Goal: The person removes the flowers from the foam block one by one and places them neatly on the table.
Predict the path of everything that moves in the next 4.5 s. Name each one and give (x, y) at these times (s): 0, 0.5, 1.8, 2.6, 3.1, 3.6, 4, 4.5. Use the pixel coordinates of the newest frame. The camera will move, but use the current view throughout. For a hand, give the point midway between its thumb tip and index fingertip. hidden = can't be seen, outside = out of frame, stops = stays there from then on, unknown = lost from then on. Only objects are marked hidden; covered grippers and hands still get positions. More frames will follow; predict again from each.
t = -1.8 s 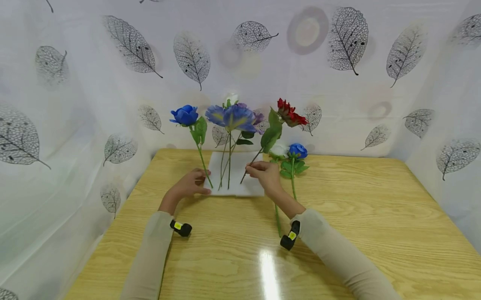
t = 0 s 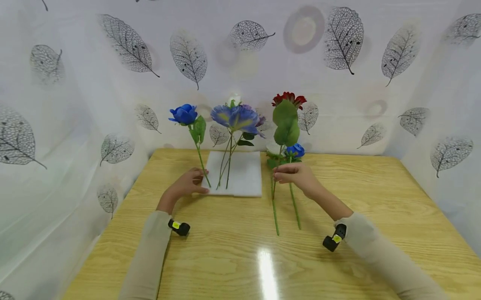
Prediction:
red flower with broad green leaves: (285, 134) (309, 143) (315, 166) (315, 170) stops
right hand: (274, 173) (299, 179) (316, 195) (315, 200) (316, 199) (318, 189) (302, 177) (264, 169)

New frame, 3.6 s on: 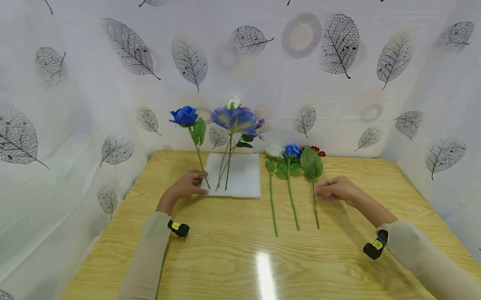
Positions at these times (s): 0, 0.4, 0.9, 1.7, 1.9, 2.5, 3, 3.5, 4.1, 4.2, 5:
large blue and yellow flower: (232, 133) (232, 133) (232, 133) (232, 133) (232, 133) (230, 134) (225, 135) (224, 136) (222, 138) (222, 138) (216, 139)
right hand: (316, 190) (300, 178) (263, 170) (230, 157) (227, 155) (220, 160) (215, 164) (215, 165) (213, 165) stops

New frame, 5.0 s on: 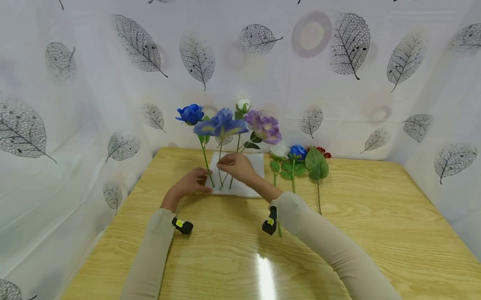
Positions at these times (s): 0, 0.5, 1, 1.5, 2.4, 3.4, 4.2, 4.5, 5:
large blue and yellow flower: (222, 137) (223, 135) (224, 132) (229, 128) (257, 126) (305, 134) (344, 140) (349, 148) (352, 157)
right hand: (216, 165) (217, 164) (217, 160) (221, 156) (240, 157) (290, 166) (332, 172) (339, 177) (346, 187)

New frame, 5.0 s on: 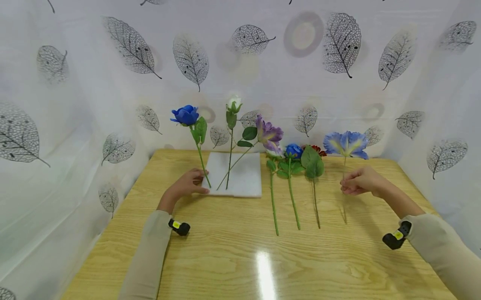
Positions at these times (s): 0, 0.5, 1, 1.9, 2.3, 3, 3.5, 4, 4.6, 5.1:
large blue and yellow flower: (346, 155) (340, 162) (333, 165) stops
right hand: (341, 185) (340, 189) (336, 190) (331, 192) (331, 191) (334, 188) (330, 183) (305, 169) (263, 165) (242, 167)

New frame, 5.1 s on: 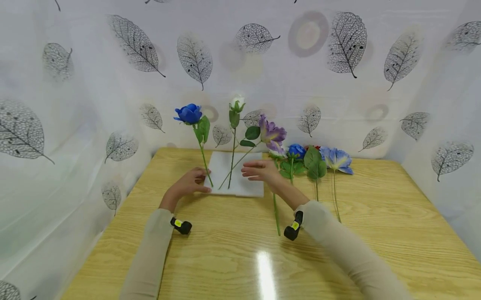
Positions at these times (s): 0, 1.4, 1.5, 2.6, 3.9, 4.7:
purple flower: (263, 140) (255, 136) (253, 136) (236, 133) (243, 127) (273, 130)
right hand: (245, 167) (231, 164) (229, 165) (221, 166) (233, 165) (267, 170)

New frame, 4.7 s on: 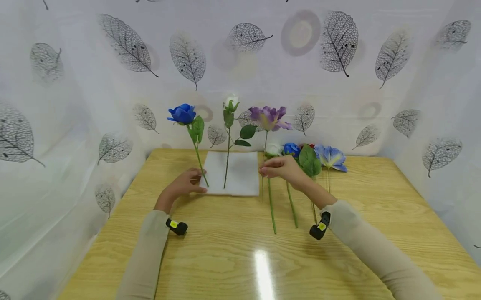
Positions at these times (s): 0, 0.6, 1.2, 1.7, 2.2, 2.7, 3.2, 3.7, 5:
purple flower: (268, 129) (289, 130) (326, 129) (349, 140) (350, 151) (342, 158) stops
right hand: (262, 169) (287, 168) (322, 165) (346, 174) (350, 181) (346, 186) (341, 190) (339, 191) (343, 188)

